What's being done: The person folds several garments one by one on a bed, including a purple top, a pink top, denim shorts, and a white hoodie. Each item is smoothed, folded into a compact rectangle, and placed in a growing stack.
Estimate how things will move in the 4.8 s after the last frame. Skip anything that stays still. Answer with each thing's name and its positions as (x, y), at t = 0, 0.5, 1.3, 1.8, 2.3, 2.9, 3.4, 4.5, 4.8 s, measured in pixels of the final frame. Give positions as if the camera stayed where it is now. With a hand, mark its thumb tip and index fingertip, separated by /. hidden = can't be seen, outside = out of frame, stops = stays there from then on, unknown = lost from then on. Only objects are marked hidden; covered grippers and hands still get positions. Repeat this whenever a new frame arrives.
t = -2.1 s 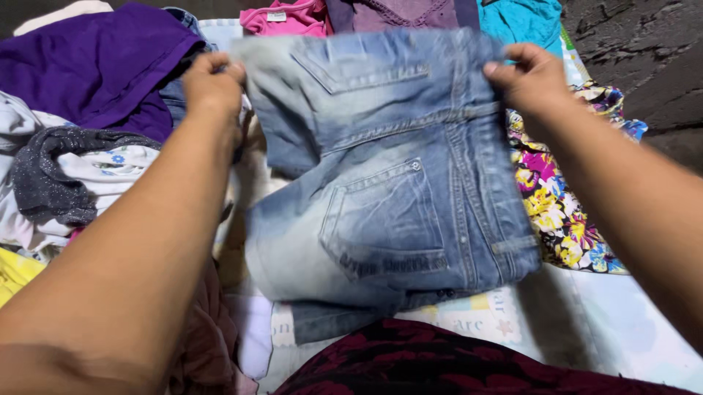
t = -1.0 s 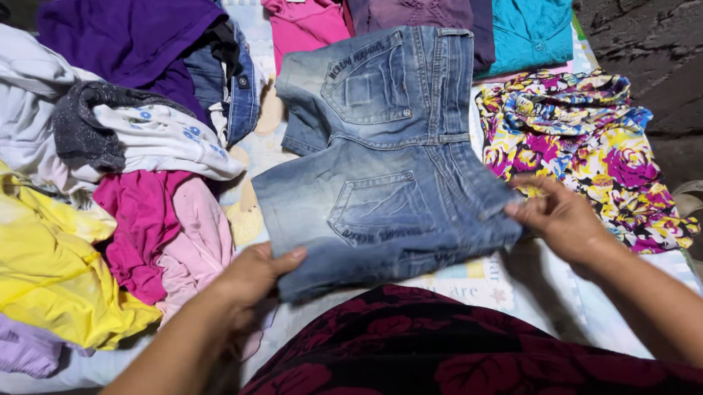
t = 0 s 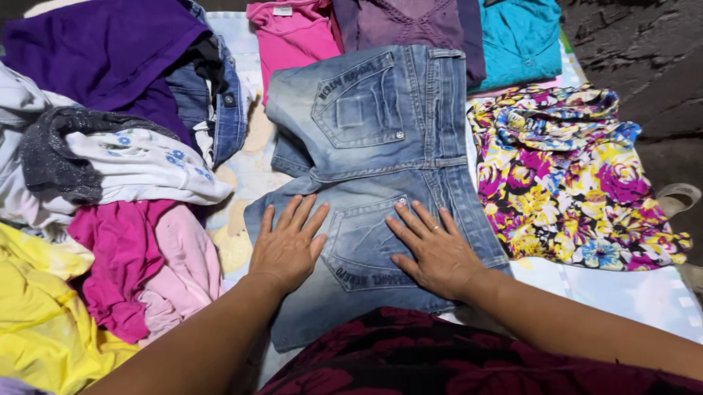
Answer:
blue denim shorts: (373, 187) (373, 187) (389, 241) (379, 208) (371, 171) (376, 194) (365, 207) (379, 213) (392, 214)
left hand: (324, 238)/(326, 204) (329, 319)/(334, 274) (279, 340)/(291, 327) (300, 148)/(288, 140) (264, 164)/(283, 169) (290, 158)/(309, 171) (247, 187)/(237, 183) (378, 175)/(364, 123) (387, 184)/(366, 158)
right hand: (399, 261)/(394, 218) (482, 318)/(462, 249) (544, 303)/(509, 284) (462, 172)/(473, 161) (480, 140)/(483, 124) (460, 161)/(468, 139) (447, 153)/(476, 113) (457, 222)/(457, 231) (435, 267)/(423, 280)

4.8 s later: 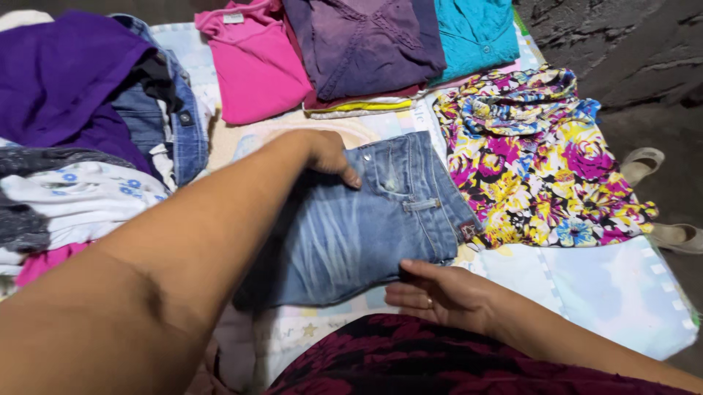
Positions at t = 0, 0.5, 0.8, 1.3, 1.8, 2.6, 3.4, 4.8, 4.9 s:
blue denim shorts: (362, 219) (392, 107) (394, 210) (367, 190) (374, 187) (374, 187) (440, 210) (639, 363) (551, 346)
left hand: (354, 189)/(332, 164) (318, 103)/(330, 72) (335, 276)/(334, 233) (318, 211)/(318, 225) (352, 158)/(327, 117) (372, 182)/(360, 151) (376, 202)/(386, 207) (433, 241)/(437, 241) (390, 234)/(394, 233)
right hand: (410, 268)/(401, 281) (445, 135)/(437, 114) (461, 225)/(441, 198) (422, 174)/(426, 180) (409, 141)/(436, 99) (392, 166)/(404, 131) (477, 164)/(496, 168) (547, 258)/(576, 230) (546, 252)/(575, 227)

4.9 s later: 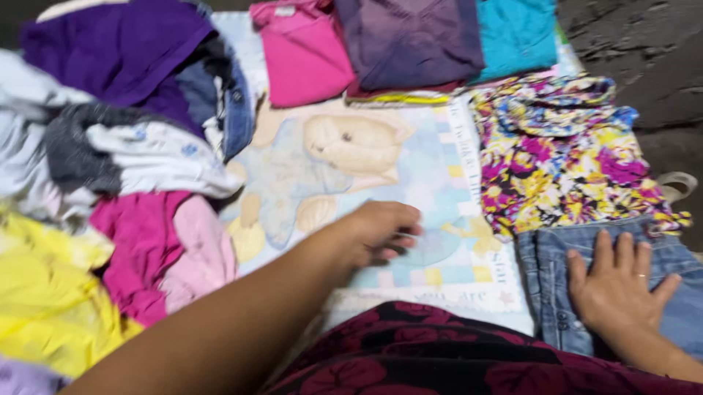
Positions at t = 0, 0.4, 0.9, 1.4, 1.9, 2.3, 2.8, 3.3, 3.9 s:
white top with black lettering and heart patch: (24, 132) (24, 132) outside (257, 174) (432, 139) (394, 171) (406, 177) (393, 170) (392, 183)
white blue-flowered garment with dark grey speckled part: (137, 156) (137, 156) (137, 156) (137, 156) (137, 156) (137, 156) (260, 112) (164, 94) (174, 85)
left hand: (416, 220)/(419, 221) (155, 142)/(140, 120) (114, 87)/(77, 69) (370, 190)/(346, 136) (211, 178)/(211, 182) (362, 192)/(348, 145) (269, 146)/(260, 127) (149, 107)/(117, 85) (374, 171)/(369, 199)
right hand: (574, 257)/(608, 235) (468, 208)/(481, 173) (386, 218)/(378, 204) (366, 173)/(353, 163) (470, 131)/(463, 134) (425, 174)/(429, 193) (440, 213)/(437, 222) (391, 222)/(377, 191) (419, 192)/(422, 168)

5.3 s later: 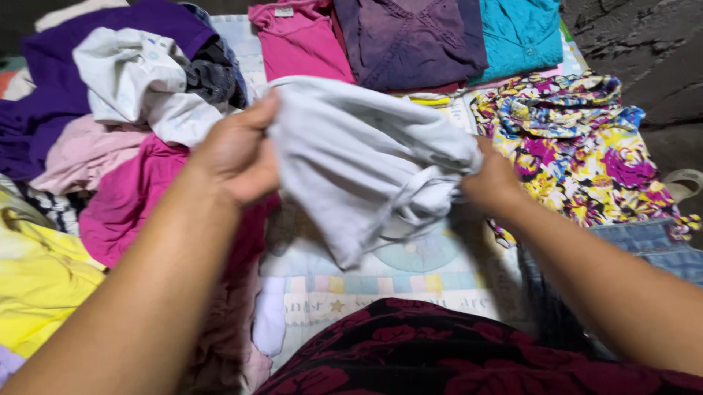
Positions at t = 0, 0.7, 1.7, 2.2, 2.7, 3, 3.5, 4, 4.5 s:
white top with black lettering and heart patch: (368, 165) (381, 218) (385, 227) (392, 191) (376, 189) (378, 193) (343, 159) (353, 186) (357, 196)
left hand: (274, 90)/(310, 93) (347, 176)/(338, 162) (381, 226)/(376, 191) (232, 128)/(251, 114) (366, 199)/(370, 172) (345, 235)/(349, 223) (192, 60)/(195, 52) (341, 200)/(324, 184) (339, 165)/(349, 170)
right hand: (456, 181)/(471, 136) (469, 184)/(475, 188) (463, 179)/(425, 187) (553, 187)/(524, 164) (447, 208)/(434, 184) (449, 219)/(444, 208) (539, 45)/(535, 53) (424, 284)/(423, 286) (411, 186)/(398, 181)

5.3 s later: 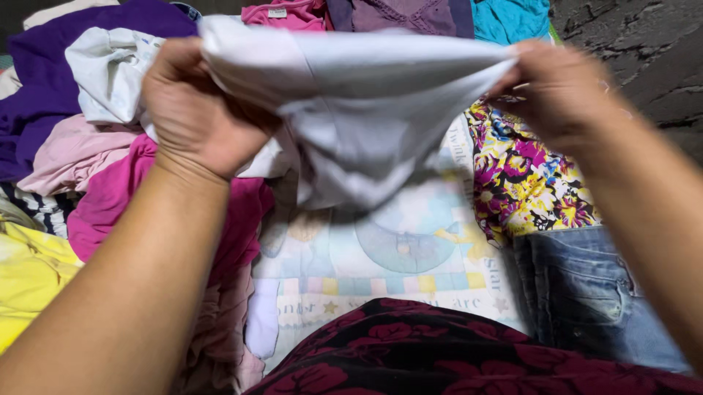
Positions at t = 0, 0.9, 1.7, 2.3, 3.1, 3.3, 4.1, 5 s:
white top with black lettering and heart patch: (357, 104) (394, 204) (372, 168) (384, 211) (374, 222) (369, 222) (349, 207) (395, 213)
left hand: (203, 45)/(248, 33) (293, 171)/(336, 162) (258, 84)/(262, 83) (395, 168)/(424, 163) (345, 183)/(324, 141) (353, 189)/(343, 165) (330, 158)/(347, 125) (363, 137)/(368, 129)
right hand: (517, 52)/(509, 65) (400, 183)/(397, 176) (436, 133)/(404, 144) (403, 172)/(377, 161) (416, 212)/(411, 260) (413, 211)/(402, 233) (390, 176)/(382, 189) (462, 142)/(427, 149)

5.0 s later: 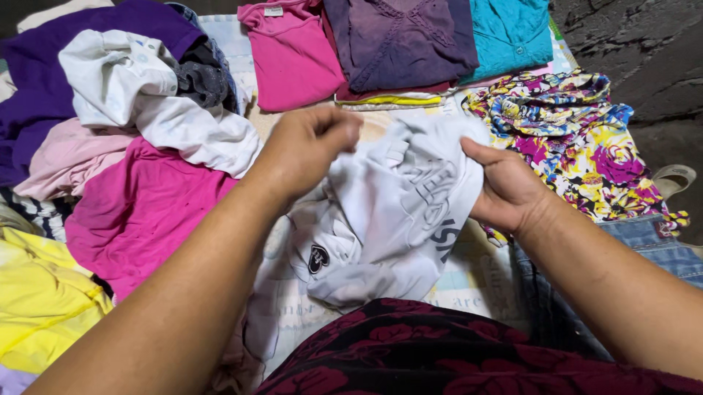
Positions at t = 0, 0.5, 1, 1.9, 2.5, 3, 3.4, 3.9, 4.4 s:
white top with black lettering and heart patch: (390, 208) (394, 192) (382, 210) (382, 54) (406, 169) (404, 173) (408, 169) (405, 171) (421, 180)
left hand: (356, 131)/(362, 124) (407, 146)/(445, 169) (420, 129)/(428, 100) outside/(183, 5) (345, 219)/(350, 210) (493, 204)/(499, 202) (503, 235)/(486, 229) (535, 253)/(529, 244) (437, 231)/(439, 225)
right hand: (458, 136)/(422, 144) (431, 124)/(387, 134) (448, 170)/(446, 176) (651, 77)/(632, 66) (535, 206)/(546, 182) (582, 228)/(588, 218) (566, 257)/(572, 251) (544, 242)/(569, 249) (681, 276)/(702, 283)

